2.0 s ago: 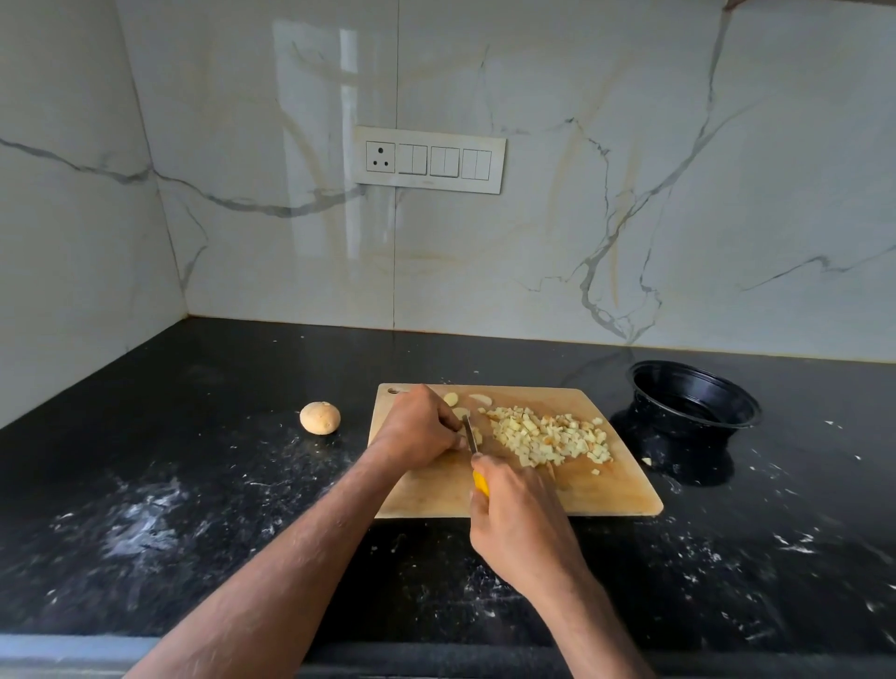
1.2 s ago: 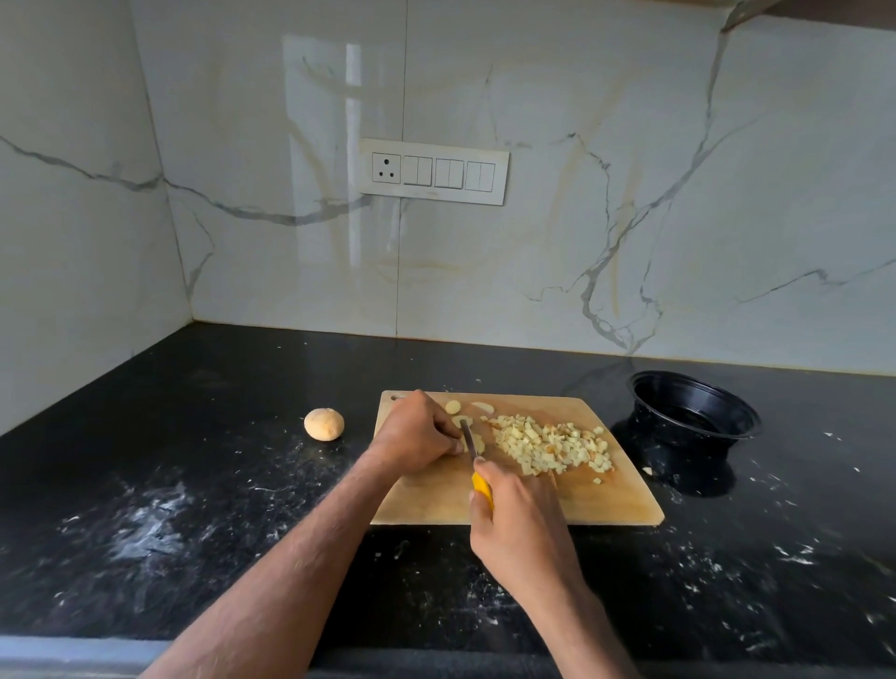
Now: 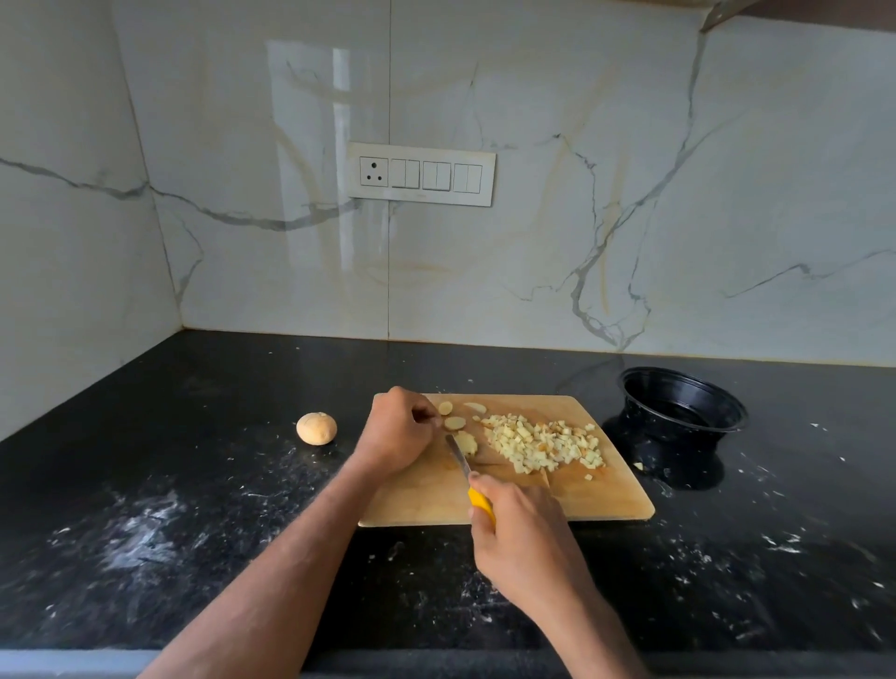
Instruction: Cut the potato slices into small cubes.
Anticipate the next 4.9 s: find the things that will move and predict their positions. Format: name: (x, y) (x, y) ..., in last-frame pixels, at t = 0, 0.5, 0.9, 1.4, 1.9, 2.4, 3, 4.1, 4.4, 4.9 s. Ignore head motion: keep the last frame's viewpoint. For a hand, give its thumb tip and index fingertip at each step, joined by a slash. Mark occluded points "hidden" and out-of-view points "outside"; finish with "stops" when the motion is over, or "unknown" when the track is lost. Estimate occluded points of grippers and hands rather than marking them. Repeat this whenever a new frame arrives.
yellow-handled knife: (470, 479) (496, 468) (498, 468) (478, 460) (467, 455) (489, 482) (466, 472) (460, 475) (499, 470) (497, 454)
oval potato slice: (454, 423) (456, 424) (451, 447) (452, 443) (453, 440) (457, 439) (453, 439) (453, 439) (458, 441) (461, 439)
left hand: (433, 420)/(444, 421) (459, 419)/(459, 409) (450, 448)/(463, 441) (455, 438)/(448, 436) (450, 431)/(451, 427) (446, 438)/(453, 435) (448, 438)/(447, 436) (441, 434)/(439, 439) (438, 433)/(456, 428) (451, 442)/(476, 424)
right hand: (467, 499)/(464, 459) (492, 485)/(491, 451) (488, 489)/(486, 458) (467, 473)/(467, 443) (458, 473)/(456, 445) (487, 497)/(479, 481) (454, 489)/(454, 460) (447, 496)/(447, 466) (497, 481)/(492, 471) (494, 468)/(489, 448)

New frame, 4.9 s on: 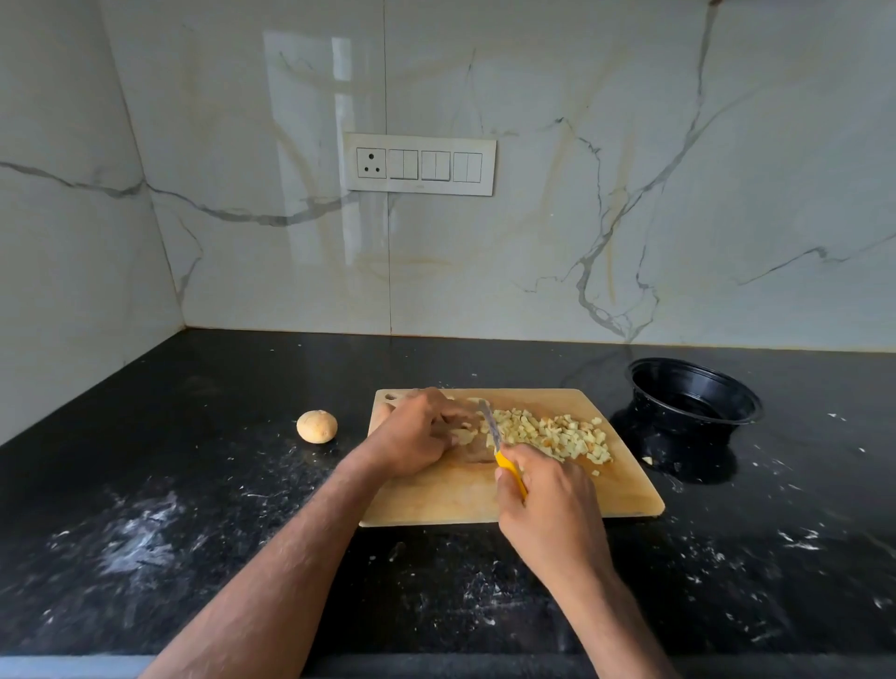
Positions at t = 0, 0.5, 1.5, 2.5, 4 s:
yellow-handled knife: (500, 451) (505, 453) (479, 456) (462, 447) (446, 462)
left hand: (453, 438)/(479, 420) (456, 432)/(475, 435) (448, 442)/(452, 428) (451, 437)/(453, 422) (405, 402)/(420, 400)
right hand: (496, 465)/(492, 444) (499, 470)/(497, 450) (469, 472)/(465, 445) (451, 459)/(452, 437) (439, 474)/(437, 447)

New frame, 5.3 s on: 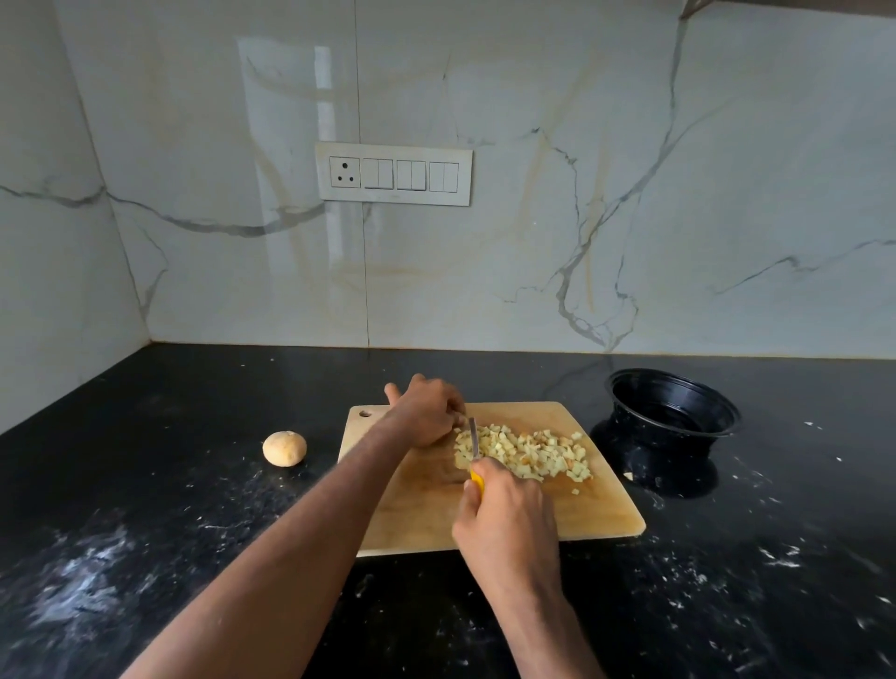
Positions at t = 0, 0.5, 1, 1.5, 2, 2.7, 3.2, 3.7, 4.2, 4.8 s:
yellow-handled knife: (476, 462) (461, 472) (433, 485) (452, 493) (438, 507) (427, 491) (452, 514) (484, 502) (456, 517) (475, 491)
narrow potato slice: (459, 417) (424, 467) (421, 468) (430, 469) (424, 469) hidden hidden hidden hidden hidden
left hand: (457, 412)/(464, 419) (422, 450)/(430, 455) (416, 466)/(423, 464) (414, 458)/(407, 466) (414, 453)/(402, 464) (404, 462)/(399, 466) (405, 458)/(403, 464) (393, 434)/(403, 439) (403, 429)/(419, 428) (426, 424)/(431, 422)
right hand: (464, 472)/(465, 447) (452, 484)/(452, 459) (423, 513)/(421, 477) (442, 513)/(438, 483) (425, 534)/(421, 499) (418, 510)/(413, 480) (446, 536)/(439, 506) (481, 523)/(473, 500) (452, 531)/(452, 517) (481, 519)/(476, 510)

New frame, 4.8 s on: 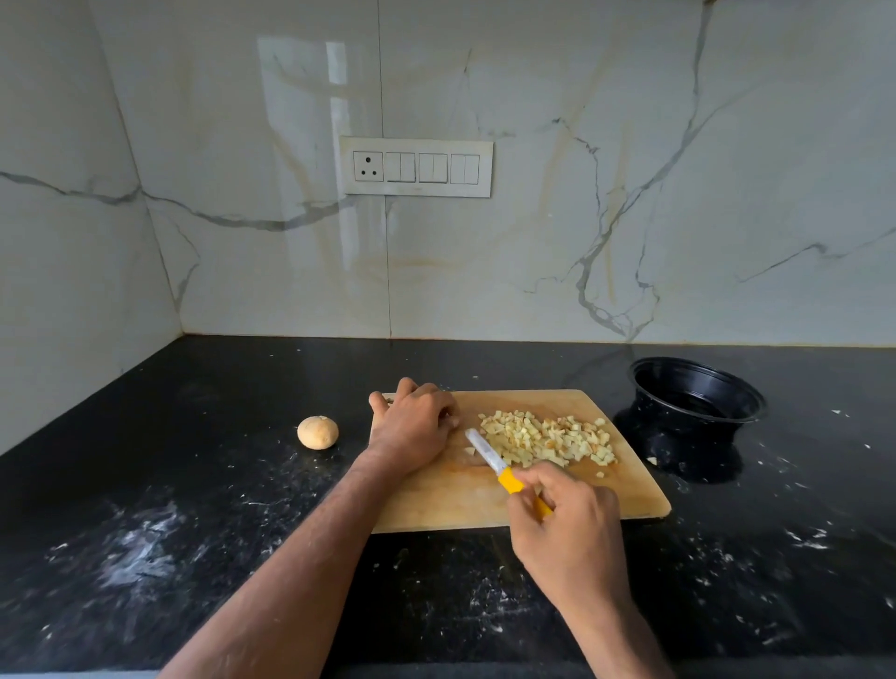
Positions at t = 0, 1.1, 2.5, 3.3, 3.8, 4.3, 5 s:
yellow-handled knife: (504, 472) (471, 472) (459, 475) (465, 482) (454, 479) (449, 474) (490, 476)
left hand: (452, 410)/(457, 408) (451, 459)/(443, 451) (438, 455)/(437, 449) (434, 453)/(436, 446) (436, 454)/(433, 444) (430, 450)/(430, 438) (433, 452)/(444, 444)
right hand: (511, 498)/(505, 489) (467, 495)/(461, 456) (449, 498)/(447, 456) (460, 502)/(455, 469) (443, 505)/(444, 468) (453, 494)/(444, 462) (489, 496)/(483, 466)

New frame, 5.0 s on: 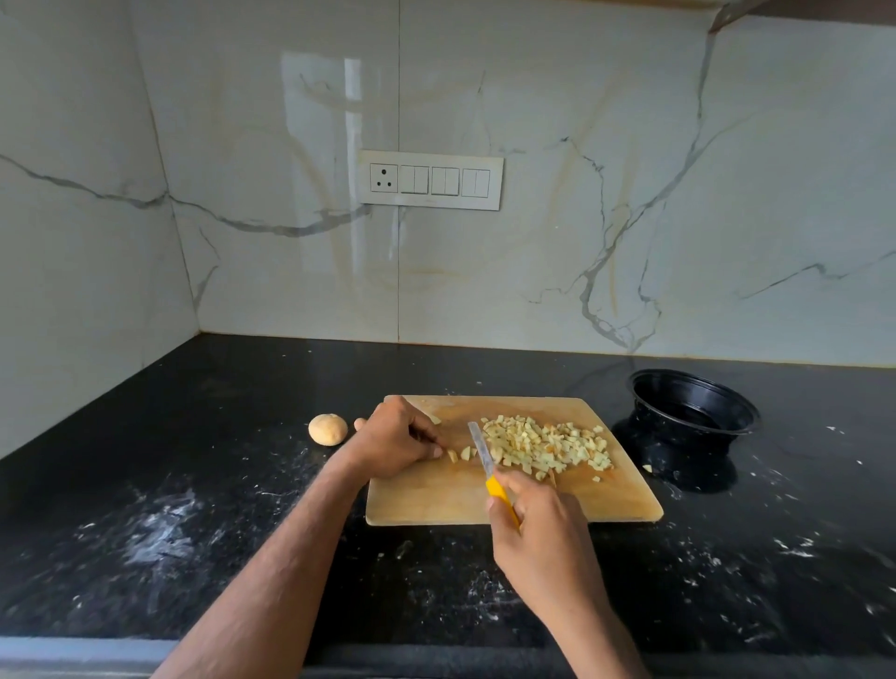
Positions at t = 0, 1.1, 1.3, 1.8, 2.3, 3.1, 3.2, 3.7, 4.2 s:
yellow-handled knife: (491, 475) (506, 493) (500, 488) (489, 494) (488, 485) (471, 472) stops
left hand: (437, 451)/(448, 444) (454, 453)/(453, 443) (456, 452)/(454, 448) (473, 446)/(466, 442) (462, 456)/(457, 444) stops
right hand: (489, 493)/(485, 465) (501, 509)/(498, 515) (501, 503)/(511, 528) (485, 512)/(499, 535) (484, 506)/(491, 521) (466, 490)/(464, 485) (469, 489)/(466, 486) (470, 489)/(463, 476) (466, 486)/(461, 475)

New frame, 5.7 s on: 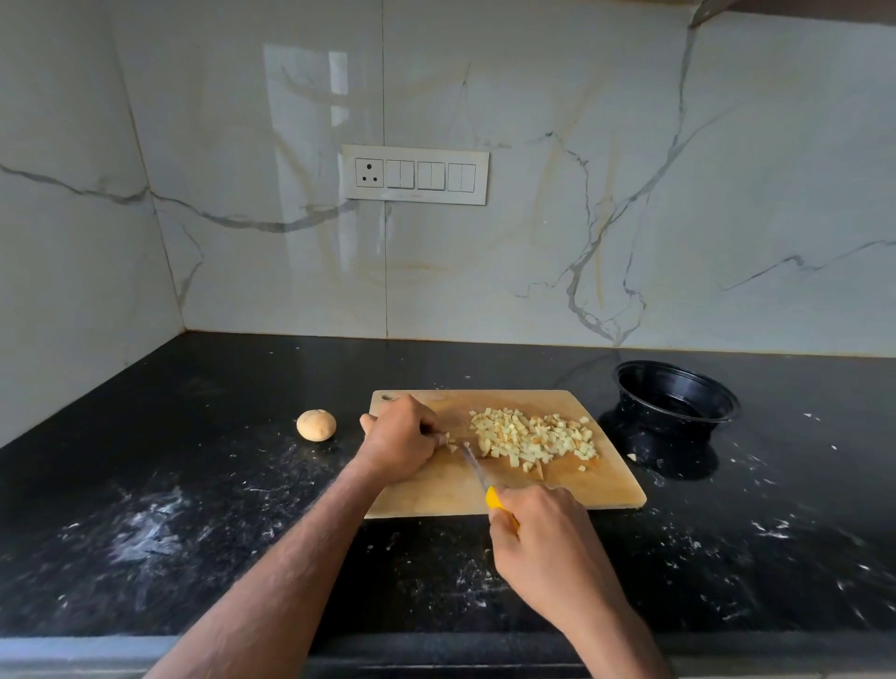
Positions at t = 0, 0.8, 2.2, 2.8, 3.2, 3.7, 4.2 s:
yellow-handled knife: (487, 487) (464, 497) (471, 447) (471, 452) (469, 455) (451, 452) (470, 482)
left hand: (440, 430)/(444, 438) (418, 424)/(437, 428) (409, 386)/(408, 404) (428, 424)/(442, 418) (445, 451)/(439, 437) (442, 442)/(439, 433) (442, 441)/(455, 425)
right hand: (494, 506)/(509, 542) (465, 505)/(457, 473) (460, 464)/(465, 425) (461, 467)/(466, 427) (460, 470)/(467, 426) (453, 475)/(447, 435) (464, 505)/(462, 457)

